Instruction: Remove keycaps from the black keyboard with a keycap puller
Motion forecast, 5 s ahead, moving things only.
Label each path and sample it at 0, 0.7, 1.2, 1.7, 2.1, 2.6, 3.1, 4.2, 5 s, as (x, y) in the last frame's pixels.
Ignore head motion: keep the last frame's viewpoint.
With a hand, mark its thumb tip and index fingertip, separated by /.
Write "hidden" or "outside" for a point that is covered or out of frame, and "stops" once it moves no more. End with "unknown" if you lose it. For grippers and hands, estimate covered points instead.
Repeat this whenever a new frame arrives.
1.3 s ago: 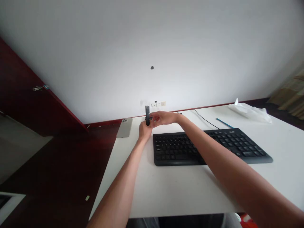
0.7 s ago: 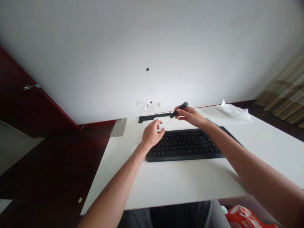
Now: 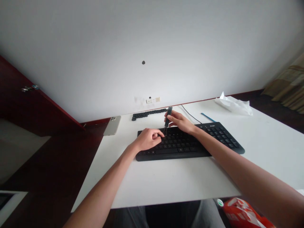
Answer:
black keycap puller: (168, 118) (166, 118) (170, 118) (171, 119) (170, 121) (167, 125) (168, 123) (172, 128) (190, 112)
left hand: (159, 139)/(164, 139) (160, 138)/(164, 139) (160, 138)/(164, 139) (160, 138)/(164, 139) (158, 136)/(162, 135) (159, 138)/(160, 141) (159, 139)/(161, 140) (170, 137)/(179, 133) (171, 134)/(178, 128)
right hand: (167, 116)/(166, 117) (163, 130)/(164, 126) (164, 133)/(166, 131) (164, 132)/(164, 132) (164, 135)/(164, 134) (162, 138)/(161, 137) (160, 132)/(163, 135) (158, 127)/(167, 135) (176, 108)/(184, 118)

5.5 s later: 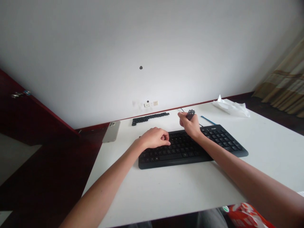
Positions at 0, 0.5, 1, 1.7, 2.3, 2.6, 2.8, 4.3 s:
left hand: (171, 145)/(167, 144) (147, 129)/(148, 131) (142, 126)/(146, 128) (147, 127)/(146, 129) (149, 129)/(149, 129) (146, 128)/(147, 128) (148, 128)/(148, 129) (150, 127)/(151, 127)

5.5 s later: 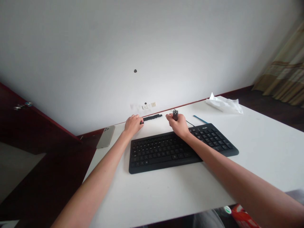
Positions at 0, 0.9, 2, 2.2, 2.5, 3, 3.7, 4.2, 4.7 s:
black keycap puller: (175, 116) (173, 116) (167, 120) (165, 121) (164, 121) (166, 121) (164, 128) (166, 134) (165, 139)
left hand: (142, 124)/(142, 124) (169, 154)/(160, 140) (173, 161)/(163, 145) (172, 161)/(163, 145) (169, 159)/(161, 145) (172, 165)/(162, 146) (163, 153)/(159, 147) (160, 150)/(159, 148) (163, 145)/(168, 140)
right hand: (167, 115)/(174, 123) (165, 111)/(169, 121) (156, 120)/(167, 128) (155, 121)/(166, 128) (153, 123)/(164, 130) (155, 123)/(166, 129) (153, 132)/(163, 139) (152, 135)/(162, 144) (153, 138)/(162, 145)

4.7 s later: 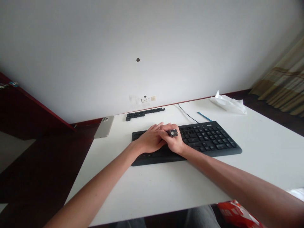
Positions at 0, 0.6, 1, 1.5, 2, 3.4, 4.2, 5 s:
black keycap puller: (172, 133) (172, 132) (173, 132) (173, 133) (173, 132) (177, 127) (184, 119) (185, 115)
left hand: (166, 139)/(171, 134) (166, 140)/(173, 142) (167, 140)/(174, 140) (168, 140)/(175, 139) (168, 139)/(175, 139) (168, 140)/(170, 142) (170, 143)/(174, 127) (150, 125)/(152, 124)
right hand: (159, 131)/(169, 139) (159, 131)/(166, 139) (160, 131)/(168, 139) (160, 132)/(169, 138) (160, 132)/(169, 138) (161, 127)/(168, 137) (172, 116)/(177, 126) (174, 112)/(180, 122)

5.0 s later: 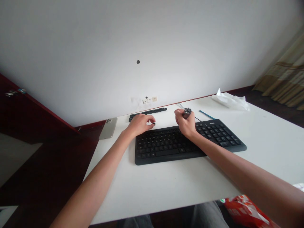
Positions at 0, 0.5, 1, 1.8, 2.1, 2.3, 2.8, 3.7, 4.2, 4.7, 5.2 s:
black keycap puller: (187, 114) (185, 114) (184, 114) (183, 115) (188, 109) (187, 108) (184, 109) (181, 110) (178, 110) (181, 111) (185, 111)
black keycap: (154, 124) (148, 122) (150, 116) (148, 114) hidden hidden hidden hidden hidden hidden hidden
left hand: (153, 125)/(155, 124) (147, 123)/(148, 123) (149, 116)/(150, 117) (149, 115)/(149, 116) (156, 113)/(154, 115) (178, 134)/(171, 128) (188, 154)/(175, 140) (185, 153)/(174, 141) (173, 142)/(166, 135) (173, 141)/(169, 139) (178, 152)/(171, 140)
right hand: (176, 111)/(182, 121) (174, 112)/(181, 121) (174, 112)/(182, 121) (173, 113)/(181, 122) (175, 109)/(183, 117) (178, 105)/(183, 114) (174, 105)/(181, 116) (171, 110)/(179, 117) (168, 114)/(177, 120) (170, 114)/(179, 119) (174, 112)/(182, 118)

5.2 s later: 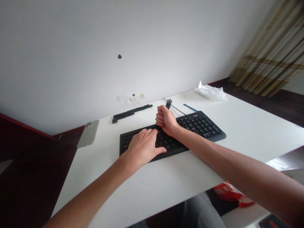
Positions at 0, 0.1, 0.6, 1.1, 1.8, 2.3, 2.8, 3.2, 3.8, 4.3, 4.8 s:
black keycap puller: (168, 106) (167, 106) (162, 107) (157, 115) (158, 118) (158, 120) (156, 120) (159, 119) (168, 109) (175, 102) (171, 104)
left hand: (165, 149)/(157, 138) (165, 151)/(157, 139) (163, 149)/(156, 138) (155, 139)/(152, 140) (157, 140)/(155, 140) (161, 135)/(166, 131) (162, 135)/(168, 130) (162, 135)/(167, 133) (164, 132)/(165, 135) (158, 127)/(164, 119) (159, 136)/(160, 137)
right hand: (157, 108)/(166, 114) (157, 108)/(166, 114) (152, 110)/(162, 116) (147, 124)/(158, 126) (147, 122)/(157, 127) (147, 123)/(158, 128) (144, 125)/(156, 129) (147, 121)/(157, 129) (154, 113)/(165, 120) (161, 99)/(170, 109) (161, 103)/(169, 112)

